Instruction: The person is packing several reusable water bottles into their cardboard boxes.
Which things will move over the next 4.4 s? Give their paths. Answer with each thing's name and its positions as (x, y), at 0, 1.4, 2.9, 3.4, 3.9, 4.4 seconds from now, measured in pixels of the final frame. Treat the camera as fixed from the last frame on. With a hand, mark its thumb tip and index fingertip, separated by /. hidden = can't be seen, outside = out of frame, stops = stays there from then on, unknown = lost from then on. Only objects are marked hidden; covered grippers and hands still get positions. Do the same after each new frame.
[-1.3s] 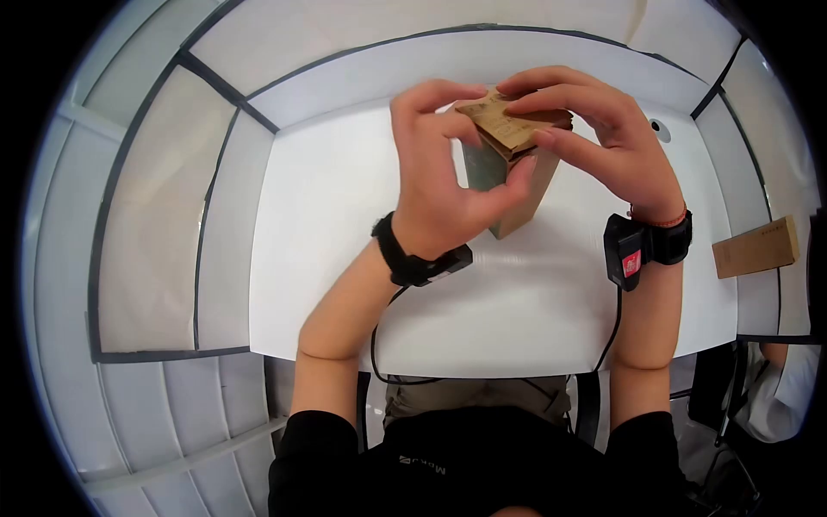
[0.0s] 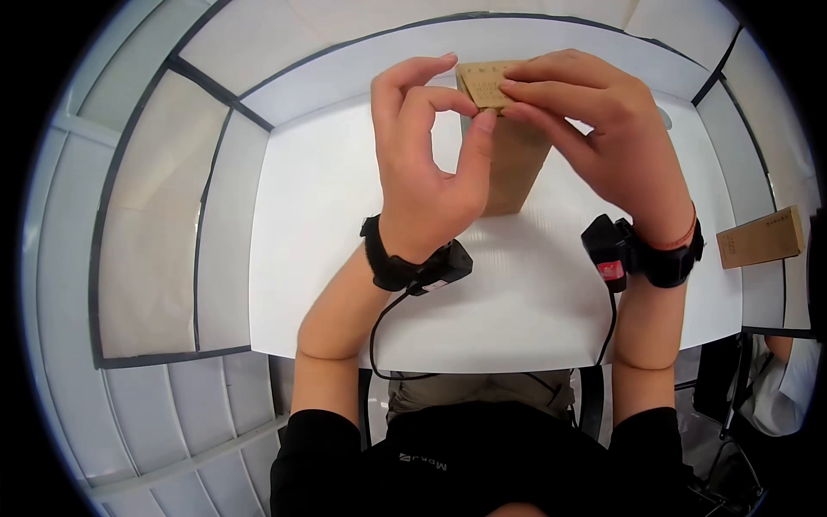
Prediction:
brown cardboard box with green side: (507, 149) (491, 138) (754, 297) stops
left hand: (481, 116)/(469, 108) (498, 142)/(446, 48) (482, 204)/(490, 197) (484, 205)/(491, 197) stops
right hand: (526, 109)/(517, 88) (502, 132)/(494, 56) (731, 323)/(741, 311) (772, 333)/(769, 326) (764, 323)/(766, 314) (769, 356)/(767, 348)

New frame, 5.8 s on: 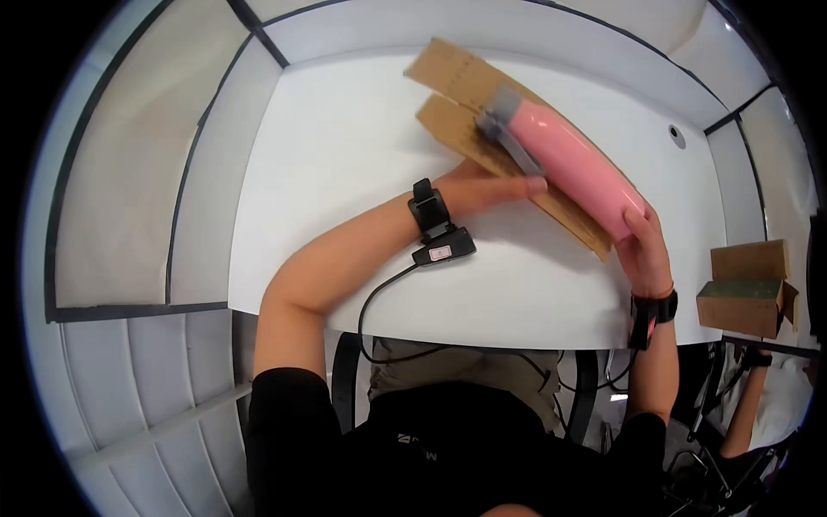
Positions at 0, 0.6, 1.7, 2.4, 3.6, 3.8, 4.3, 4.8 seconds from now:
brown cardboard box with green side: (507, 145) (492, 130) (516, 143) (514, 132) (536, 120) (540, 114) (542, 117) (552, 117)
pink water bottle with gray lid: (569, 162) (586, 155) (641, 105) (647, 101) stops
left hand: (543, 190)/(532, 151) (466, 88)/(509, 100) (511, 123)/(505, 109) (508, 126)/(497, 100) (525, 150)/(497, 98) (527, 156)/(491, 83) (523, 178)/(511, 89) (519, 191)/(535, 106)
right hand: (627, 209)/(607, 181) (641, 221)/(583, 200) (605, 130)/(628, 122) (569, 166)/(564, 144) (570, 181)/(570, 122) (579, 175)/(572, 125) (564, 179)/(576, 117) (563, 177)/(575, 116)

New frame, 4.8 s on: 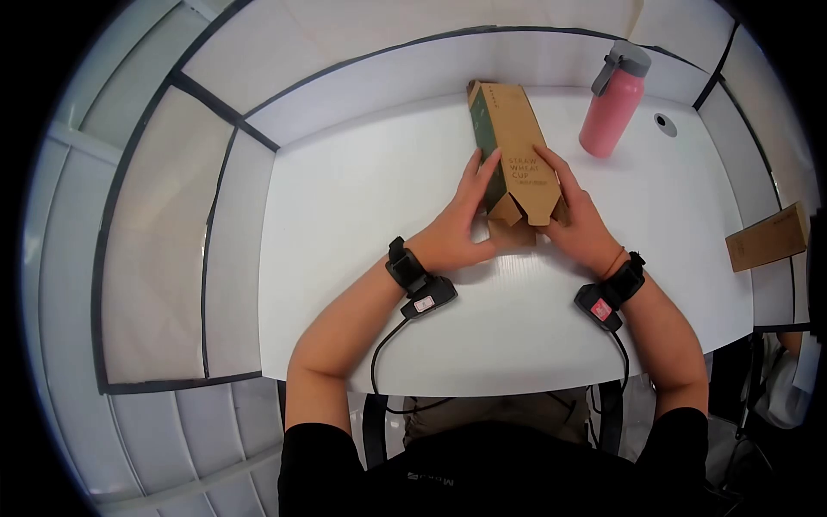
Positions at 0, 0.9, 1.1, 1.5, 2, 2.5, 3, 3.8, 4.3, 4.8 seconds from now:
brown cardboard box with green side: (513, 155) (508, 146) (508, 144) (505, 144) (522, 144) (525, 148) (526, 146) (517, 155) (458, 156) (416, 142)
pink water bottle with gray lid: (612, 102) (612, 102) (612, 102) (612, 102) (612, 102) (612, 102) (612, 102) (612, 102) (612, 102) (612, 124)
left hand: (496, 241)/(494, 148) (500, 214)/(489, 145) (502, 217)/(485, 146) (496, 209)/(475, 146) (489, 213)/(506, 160) (482, 208)/(503, 163) (483, 188)/(492, 153) (430, 149)/(489, 181) (423, 144)/(455, 140) (392, 142)/(420, 135)
right hand: (540, 214)/(537, 145) (531, 222)/(521, 155) (532, 220)/(522, 155) (529, 218)/(517, 155) (540, 215)/(528, 155) (527, 229)/(516, 167) (541, 215)/(519, 157) (572, 185)/(562, 193) (604, 134)/(644, 112) (578, 162)/(606, 132)

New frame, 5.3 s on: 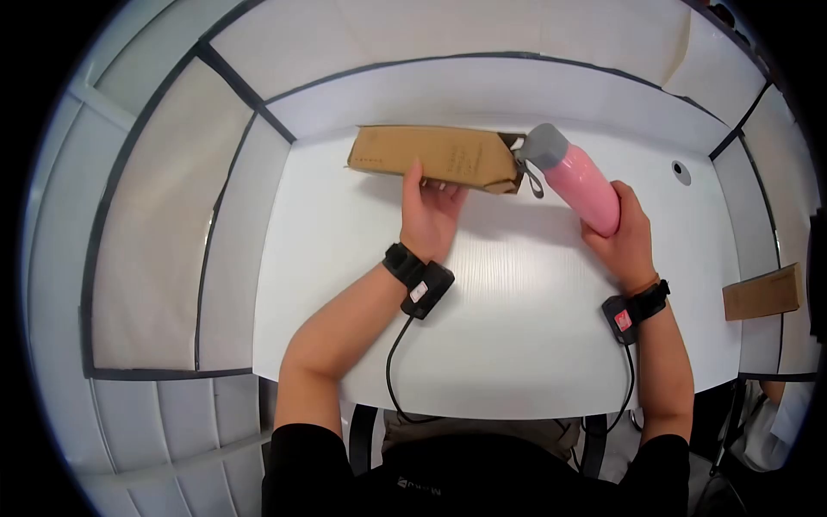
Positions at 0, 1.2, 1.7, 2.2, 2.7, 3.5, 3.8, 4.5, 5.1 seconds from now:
brown cardboard box with green side: (435, 158) (430, 154) (429, 152) (473, 165) (470, 162) (528, 185) (527, 186) (532, 191) (531, 184)
pink water bottle with gray lid: (576, 181) (557, 197) (557, 199) (582, 220) (549, 241) hidden hidden hidden hidden
left hand: (413, 159)/(439, 150) (408, 155)/(440, 152) (414, 156)/(440, 150) (480, 178)/(471, 161) (461, 164)/(475, 164) (520, 253)/(513, 172) (508, 254)/(516, 173) (505, 273)/(525, 186) (518, 252)/(523, 190)
right hand: (589, 220)/(607, 185) (595, 229)/(591, 176) (596, 227)/(589, 181) (571, 240)/(589, 200) (574, 270)/(564, 193) (559, 261)/(550, 197) (563, 254)/(548, 195) (568, 238)/(554, 196) (552, 259)/(544, 200)

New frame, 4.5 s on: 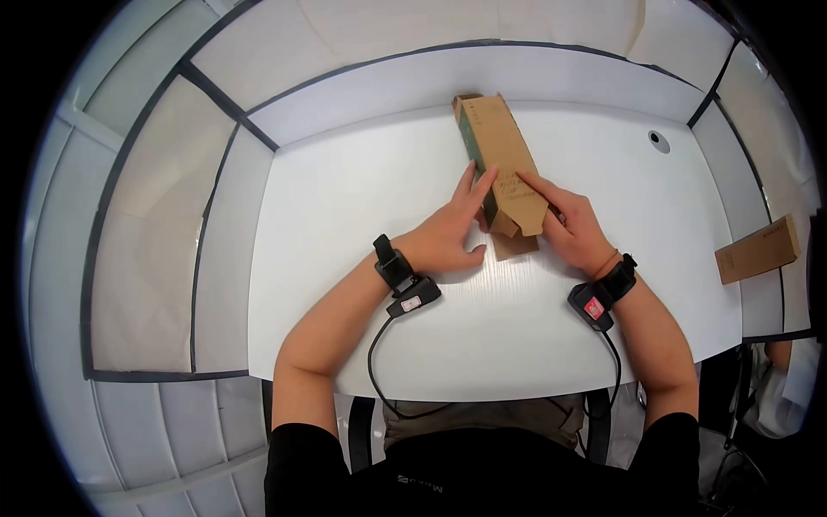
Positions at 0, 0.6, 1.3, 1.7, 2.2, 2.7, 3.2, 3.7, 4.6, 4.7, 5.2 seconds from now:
brown cardboard box with green side: (500, 167) (498, 159) (502, 159) (509, 159) (505, 158) (508, 155) (513, 153) (509, 160) (509, 143) (516, 148) (535, 150)
pink water bottle with gray lid: hidden hidden hidden hidden hidden hidden hidden hidden (499, 77) (513, 86) (541, 113)
left hand: (484, 251)/(493, 162) (494, 228)/(492, 167) (485, 218)/(473, 151) (478, 224)/(498, 168) (476, 219)/(493, 170) (501, 218)/(494, 163) (495, 210)/(496, 162) (491, 189)/(469, 162) (510, 237)/(470, 147) stops
right hand: (542, 208)/(522, 168) (527, 231)/(512, 172) (522, 223)/(510, 173) (528, 224)/(518, 174) (529, 233)/(513, 176) (524, 223)/(515, 177) (522, 214)/(520, 181) (524, 201)/(529, 164) (519, 228)/(536, 146) (521, 229)/(536, 150) (525, 225)/(547, 149)

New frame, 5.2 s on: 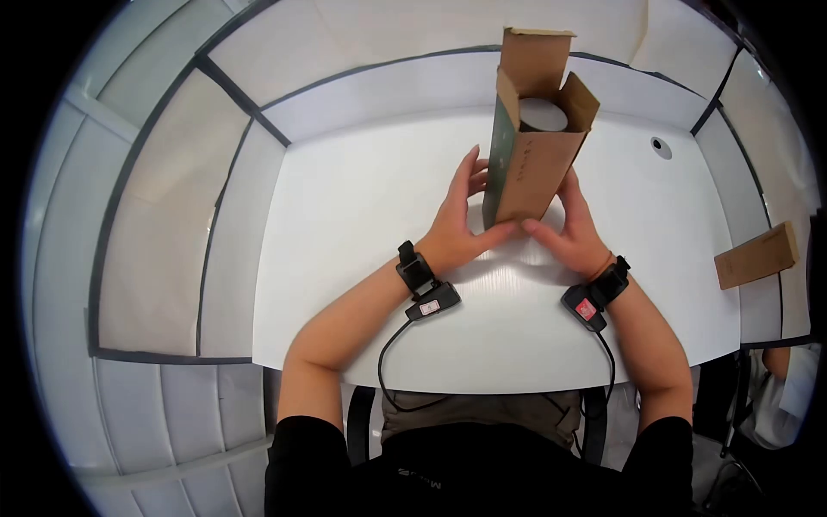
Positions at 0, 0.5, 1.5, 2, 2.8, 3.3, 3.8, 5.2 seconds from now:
brown cardboard box with green side: (536, 151) (507, 151) (517, 168) (501, 161) (508, 160) stops
pink water bottle with gray lid: (543, 116) (503, 89) hidden hidden hidden hidden hidden hidden
left hand: (512, 232)/(477, 148) (519, 222)/(499, 176) (519, 230)/(496, 164) (525, 226)/(482, 165) (522, 202)/(488, 173) (520, 202)/(485, 173) (517, 206)/(486, 174) (535, 225)/(491, 171)
right hand: (525, 223)/(547, 151) (527, 215)/(540, 146) (554, 174)/(527, 162) (531, 220)/(524, 164) (549, 191)/(538, 161) (534, 205)/(535, 160) (538, 192)/(538, 159) (543, 183)/(543, 176)

